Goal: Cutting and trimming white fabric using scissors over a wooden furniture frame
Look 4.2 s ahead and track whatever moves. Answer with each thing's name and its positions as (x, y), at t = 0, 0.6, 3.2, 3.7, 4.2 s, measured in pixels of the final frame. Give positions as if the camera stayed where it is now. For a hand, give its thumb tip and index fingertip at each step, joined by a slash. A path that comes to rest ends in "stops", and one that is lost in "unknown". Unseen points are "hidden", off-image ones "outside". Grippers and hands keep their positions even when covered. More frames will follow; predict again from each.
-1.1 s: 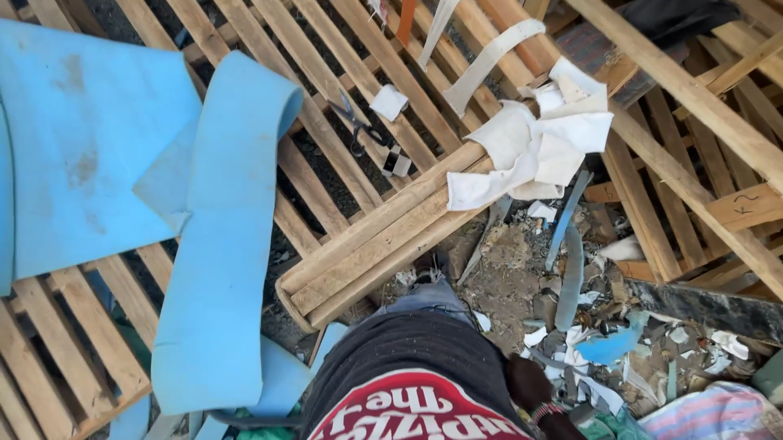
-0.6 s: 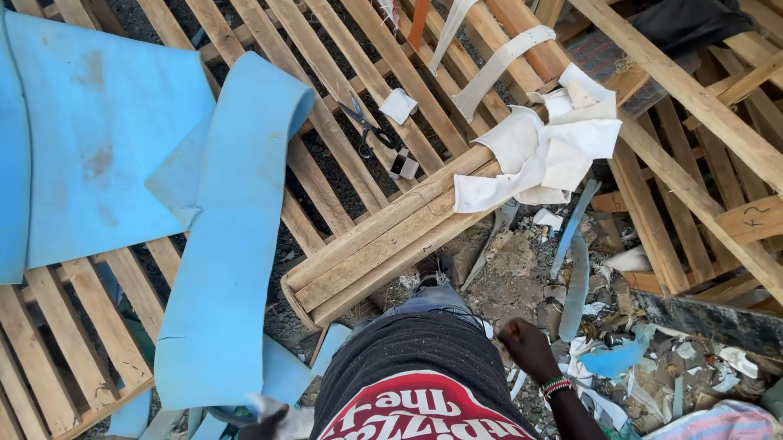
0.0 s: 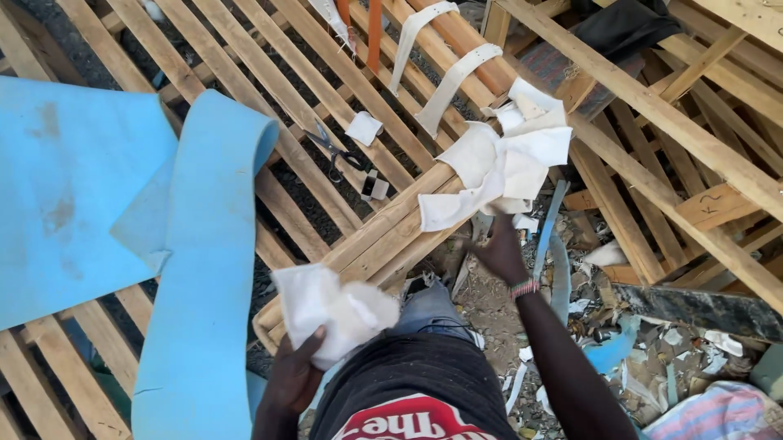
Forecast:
white fabric strip: (333, 312) (378, 276) (360, 119) (352, 117) (402, 67)
bunch of white fabric pieces: (502, 161) (484, 168) (290, 119) (301, 87) (301, 87)
left hand: (325, 329)/(330, 307) (384, 266)/(374, 259) (263, 99)/(238, 116) (336, 148)/(329, 146) (390, 103)/(388, 105)
right hand: (454, 244)/(481, 208) (490, 171)/(502, 146) unknown

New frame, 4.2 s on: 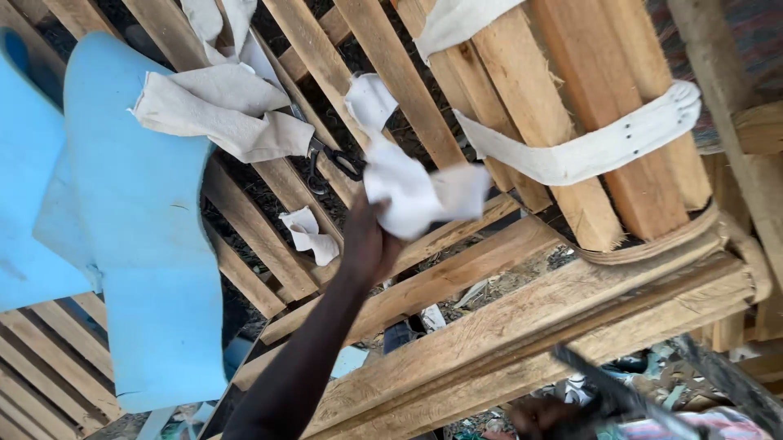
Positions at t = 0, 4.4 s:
white fabric strip: (414, 193) (542, 293)
left hand: (388, 200)/(392, 163) (474, 214)/(478, 217)

